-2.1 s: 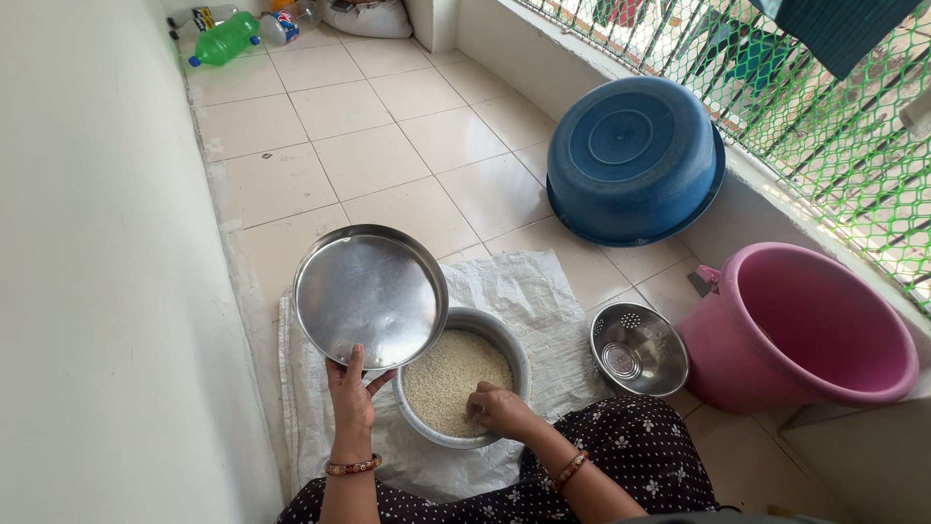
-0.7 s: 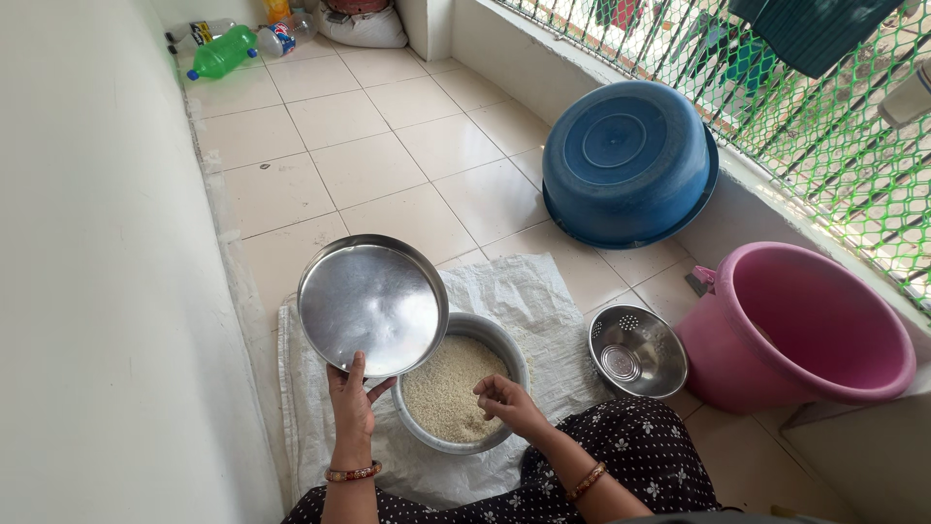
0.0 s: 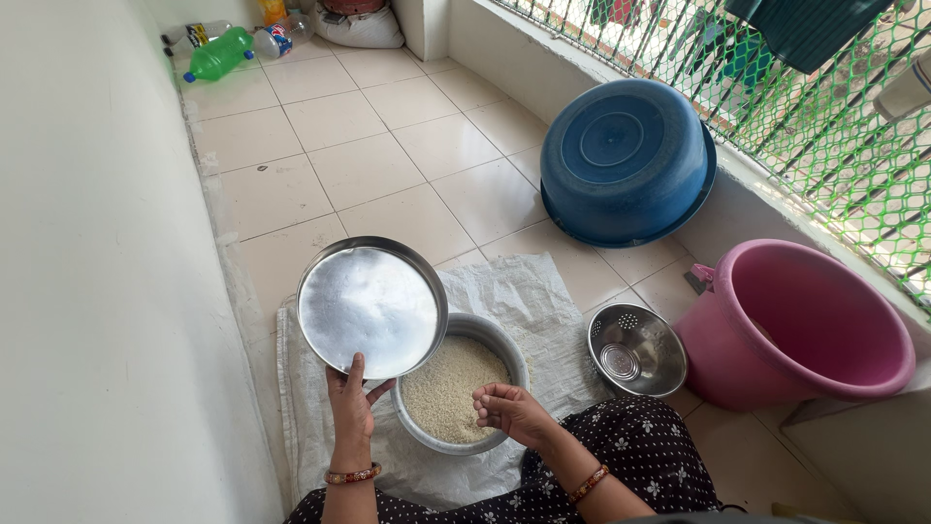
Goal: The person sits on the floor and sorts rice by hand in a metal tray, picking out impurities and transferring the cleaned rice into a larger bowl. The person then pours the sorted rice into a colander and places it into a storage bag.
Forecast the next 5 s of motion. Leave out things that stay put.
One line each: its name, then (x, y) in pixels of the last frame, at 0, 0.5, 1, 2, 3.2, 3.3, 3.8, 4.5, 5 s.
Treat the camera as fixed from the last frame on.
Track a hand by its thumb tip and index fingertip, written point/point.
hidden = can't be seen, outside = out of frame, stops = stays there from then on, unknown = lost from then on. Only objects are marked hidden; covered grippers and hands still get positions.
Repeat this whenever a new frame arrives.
right hand: (483, 397)/(477, 397) (499, 363)/(495, 361) (451, 429)/(449, 430) (476, 412)/(471, 410) (465, 400)/(468, 399) (477, 388)/(480, 389) (496, 404)/(488, 404) (480, 420)/(477, 422) (476, 432)/(475, 445)

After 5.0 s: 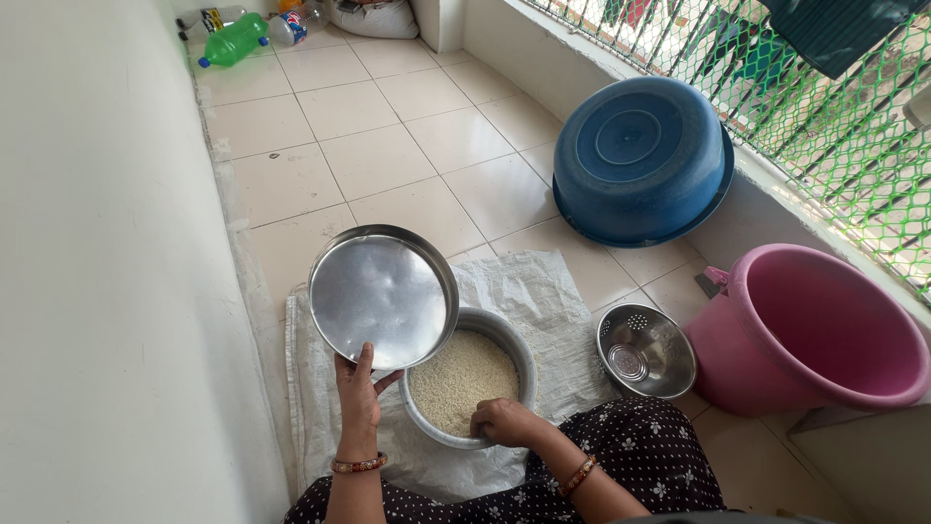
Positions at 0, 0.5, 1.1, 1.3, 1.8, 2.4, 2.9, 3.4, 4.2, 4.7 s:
right hand: (481, 426)/(480, 439) (483, 425)/(479, 434) (511, 378)/(515, 346) (516, 377)/(522, 348) (517, 380)/(535, 350) (517, 388)/(534, 362) (514, 387)/(536, 361) (464, 429)/(457, 430) (479, 411)/(467, 421) (437, 424)/(429, 422)

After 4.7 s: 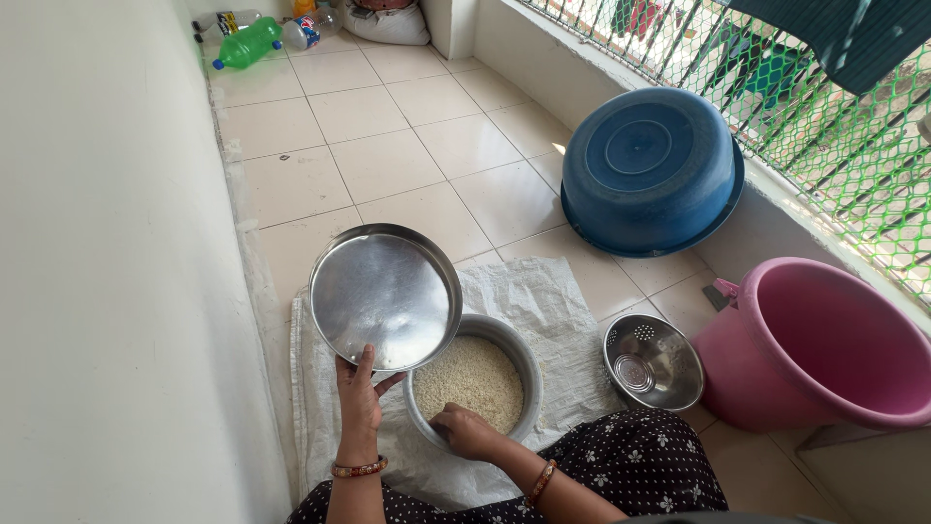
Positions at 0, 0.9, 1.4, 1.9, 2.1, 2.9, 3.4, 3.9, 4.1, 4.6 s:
left hand: (372, 349)/(355, 334) (374, 349)/(355, 334) (374, 350)/(355, 335) (373, 348)/(357, 335) (371, 348)/(355, 334) (378, 347)/(375, 336) stops
right hand: (438, 431)/(430, 430) (501, 421)/(502, 430) (493, 423)/(498, 433) (498, 402)/(469, 394) (505, 384)/(484, 363) (485, 358)/(487, 339) (425, 419)/(416, 400) (499, 386)/(487, 372) (491, 377)/(478, 369) (485, 435)/(479, 442)

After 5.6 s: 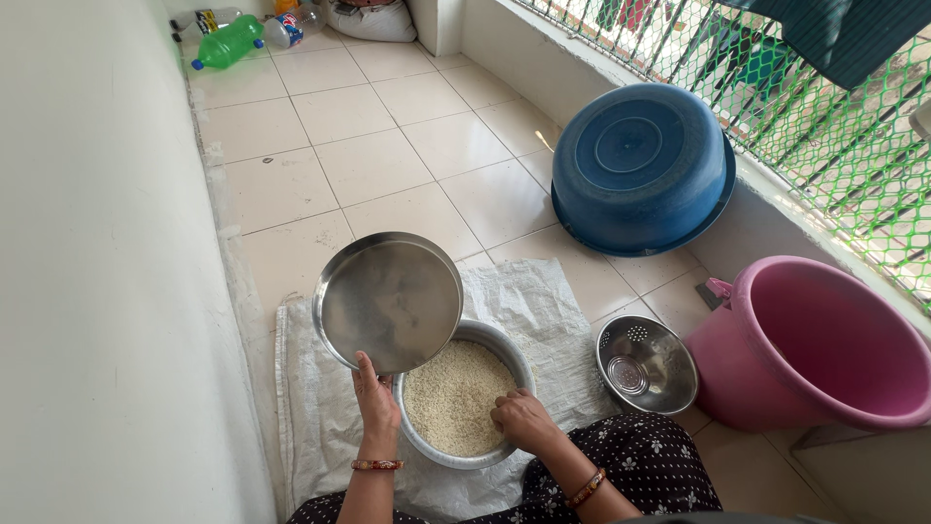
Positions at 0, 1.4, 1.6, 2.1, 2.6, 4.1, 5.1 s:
right hand: (499, 420)/(506, 430) (449, 451)/(441, 450) (448, 445)/(434, 444) (465, 360)/(458, 354) (462, 362)/(462, 358) (472, 378)/(463, 373) (458, 399)/(462, 405)

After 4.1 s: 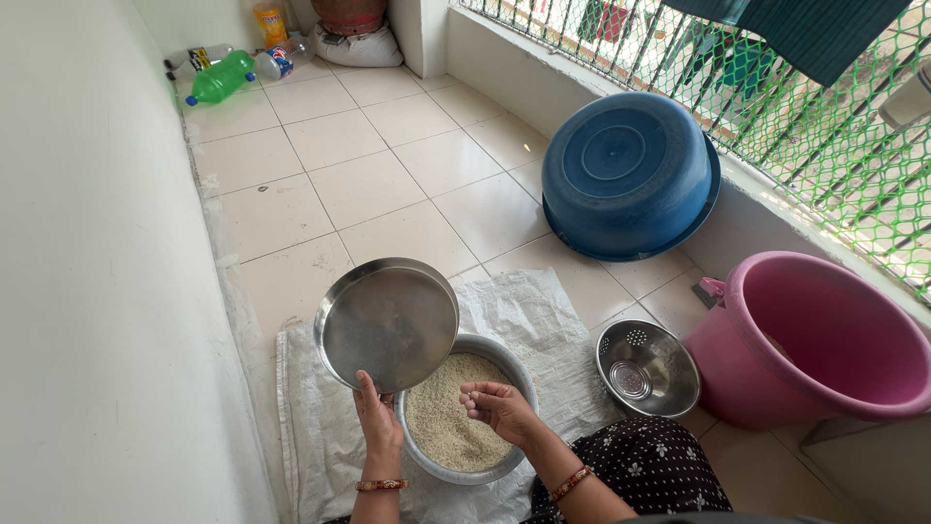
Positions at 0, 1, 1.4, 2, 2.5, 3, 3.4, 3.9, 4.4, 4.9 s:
right hand: (474, 393)/(465, 388) (461, 415)/(465, 421) (485, 384)/(481, 391) (466, 383)/(450, 356) (466, 420)/(471, 428) (478, 428)/(473, 434) (458, 470)/(450, 470) (480, 404)/(461, 396) (495, 457)/(489, 459) (491, 408)/(493, 379)

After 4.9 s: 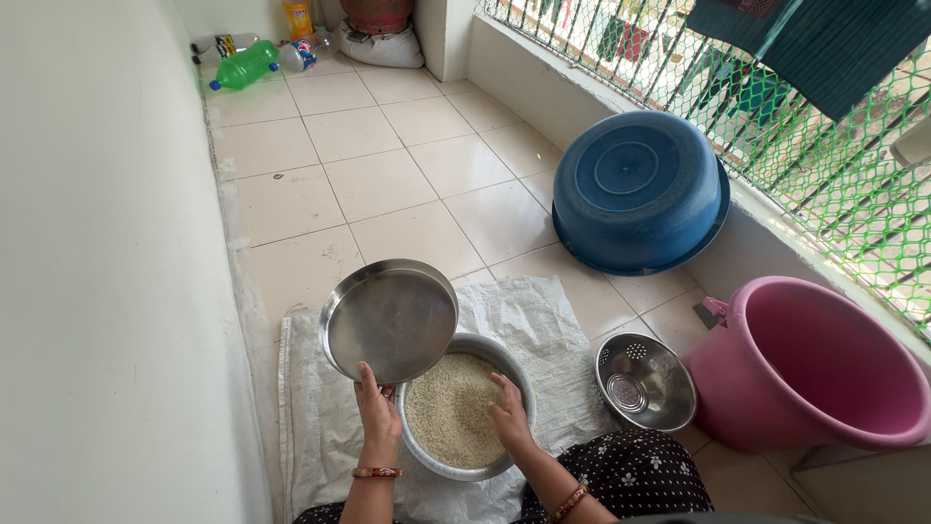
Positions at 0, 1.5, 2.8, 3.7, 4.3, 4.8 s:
round steel plate: (388, 322) (389, 323) (426, 329) (447, 369) (305, 415) (219, 405)
aluminium pot of rice: (465, 408) (465, 408) (466, 409) (448, 401) (311, 434) hidden
steel colander: (646, 383) (646, 383) (646, 383) (646, 383) (646, 383) (516, 346)
left hand: (362, 367)/(367, 362) (361, 367)/(368, 362) (375, 364)/(386, 363) (373, 360)/(381, 375) (264, 414)/(246, 414) (328, 420)/(305, 409)
right hand: (490, 407)/(493, 378) (519, 411)/(511, 394) (528, 395)/(531, 381) (513, 365)/(507, 359) (413, 382)/(413, 373) (542, 360)/(550, 344)

